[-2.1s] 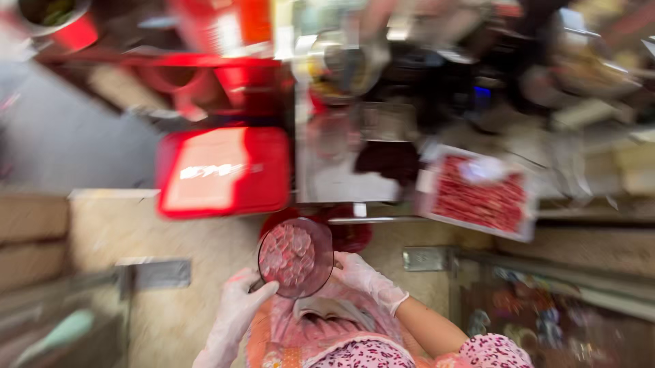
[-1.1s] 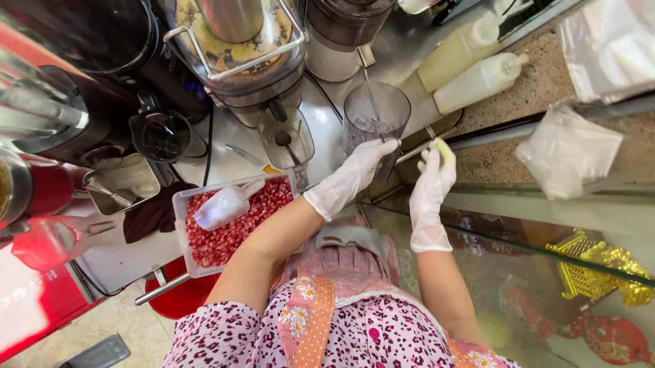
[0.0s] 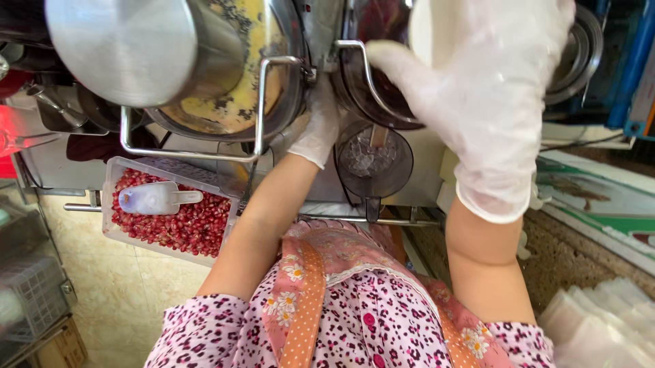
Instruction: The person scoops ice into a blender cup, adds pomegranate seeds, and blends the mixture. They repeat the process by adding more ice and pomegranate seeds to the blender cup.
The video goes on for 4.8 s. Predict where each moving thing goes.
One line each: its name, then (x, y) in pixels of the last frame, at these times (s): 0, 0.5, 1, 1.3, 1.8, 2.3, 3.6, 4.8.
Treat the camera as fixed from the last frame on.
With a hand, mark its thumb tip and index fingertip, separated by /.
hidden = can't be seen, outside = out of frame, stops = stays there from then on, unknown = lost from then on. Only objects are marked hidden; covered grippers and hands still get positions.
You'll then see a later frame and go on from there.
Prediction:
white cylindrical juicer pusher: (435, 36) (453, 1) (463, 2) (530, 76) (524, 198) (449, 160) (388, 193) (388, 193)
white plastic scoop: (156, 198) (156, 198) (156, 198) (156, 198) (156, 198) (156, 198) (149, 219) (194, 218)
left hand: (328, 54)/(351, 58) (332, 44)/(362, 44) (337, 43)/(373, 44) (344, 104)/(349, 94) (301, 203)/(319, 185) (90, 209)/(99, 192) (214, 213)/(148, 182) (198, 200)/(182, 198)
right hand: (382, 73)/outside (394, 63)/outside (397, 32)/outside unknown

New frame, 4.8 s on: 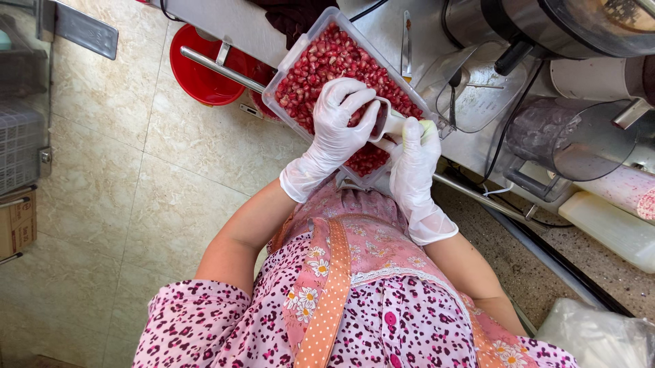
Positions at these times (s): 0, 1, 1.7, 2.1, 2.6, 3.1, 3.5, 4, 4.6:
white plastic scoop: (377, 119) outside outside outside (580, 96) (346, 67) (380, 115) (349, 94) (382, 99)
left hand: (374, 102)/(370, 90) outside outside outside outside (325, 40)/(328, 26) (330, 78)/(317, 42) (344, 76)/(332, 55) (385, 83)/(378, 63)
right hand: (416, 118)/(408, 126) outside outside outside (599, 119)/(588, 124) (357, 109)/(349, 88) (389, 138)/(396, 128) (366, 104)/(368, 92) (401, 117)/(406, 90)

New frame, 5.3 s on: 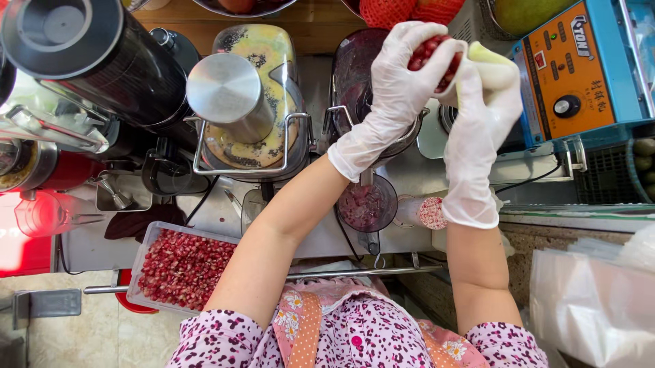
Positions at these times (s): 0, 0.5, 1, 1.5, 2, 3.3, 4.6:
white plastic scoop: (448, 70) (426, 59) (453, 61) (412, 167) (252, 277) (223, 276) (406, 92)
left hand: (454, 43)/(441, 26) (429, 47)/(419, 45) (408, 35)/(410, 25) (283, 114)/(308, 109) (189, 255)/(179, 238) (200, 271)/(179, 261) (379, 73)/(379, 62)
right hand: (466, 67)/(474, 54) (436, 58)/(445, 48) (477, 53)/(482, 46) (446, 170)/(429, 144) (257, 288)/(256, 268) (235, 277)/(236, 262) (419, 88)/(431, 76)

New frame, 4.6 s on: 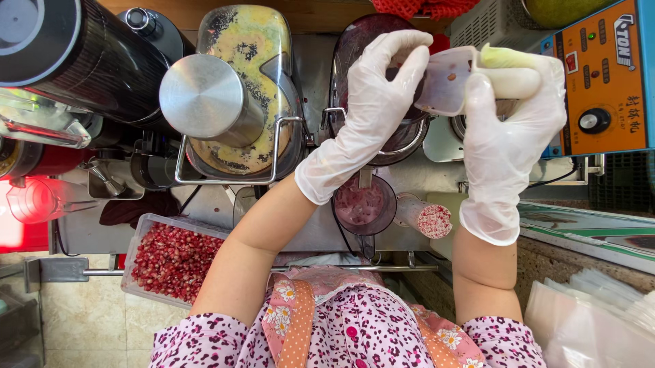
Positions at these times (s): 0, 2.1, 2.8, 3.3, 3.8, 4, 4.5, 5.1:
white plastic scoop: (458, 82) (262, 270) (245, 248) (220, 257) (309, 207) (409, 147) (465, 54) (482, 58)
left hand: (422, 54)/(424, 40) (247, 193)/(250, 190) (236, 240)/(219, 226) (215, 250)/(203, 249) (312, 199)/(301, 198) (420, 127)/(408, 122) (457, 46)/(451, 35) (437, 41)/(435, 42)
right hand: (476, 79)/(492, 64) (268, 289)/(268, 271) (260, 251)/(266, 236) (232, 261)/(236, 244) (332, 218)/(336, 202) (430, 157)/(437, 141) (466, 62)/(483, 48) (496, 67)/(513, 49)

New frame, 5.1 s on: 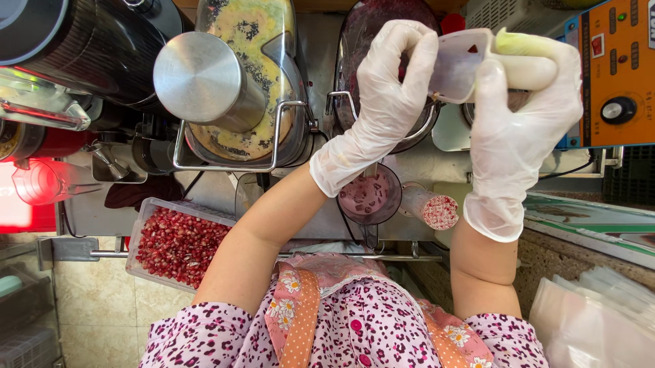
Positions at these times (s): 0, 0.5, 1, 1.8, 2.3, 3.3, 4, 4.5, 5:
white cylindrical juicer pusher: (429, 206) (429, 206) (429, 206) (429, 206) (429, 206) (439, 222) (547, 88) (549, 53) (461, 57)
white plastic scoop: (469, 67) (511, 89) (489, 162) (231, 241) (228, 237) (190, 261) stops
right hand: (491, 70)/(511, 50) (567, 116)/(556, 94) (567, 200)/(547, 168) (251, 254)/(244, 242) (248, 235)/(251, 221) (406, 225)/(438, 222) (568, 148)/(623, 90) (607, 109)/(558, 62) (451, 112)/(453, 56)

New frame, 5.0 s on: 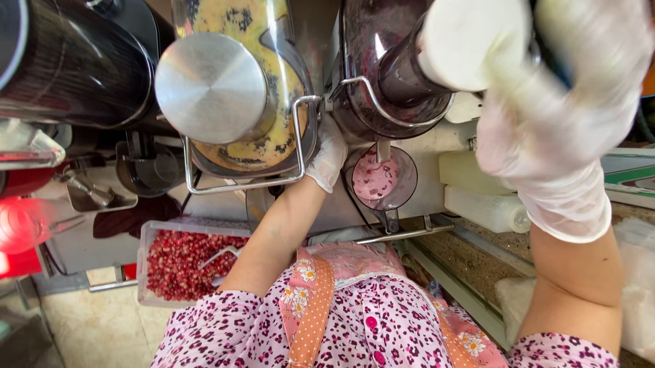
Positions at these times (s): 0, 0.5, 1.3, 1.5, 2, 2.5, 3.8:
white cylindrical juicer pusher: (471, 43) (446, 55) (417, 70) (424, 61) (447, 37) (499, 24) hidden
left hand: (326, 96)/(347, 92) (319, 102)/(340, 98) (319, 96)/(336, 90) (324, 93)/(339, 86) (347, 111)/(348, 104) (289, 204)/(302, 184) (160, 233)/(164, 211)

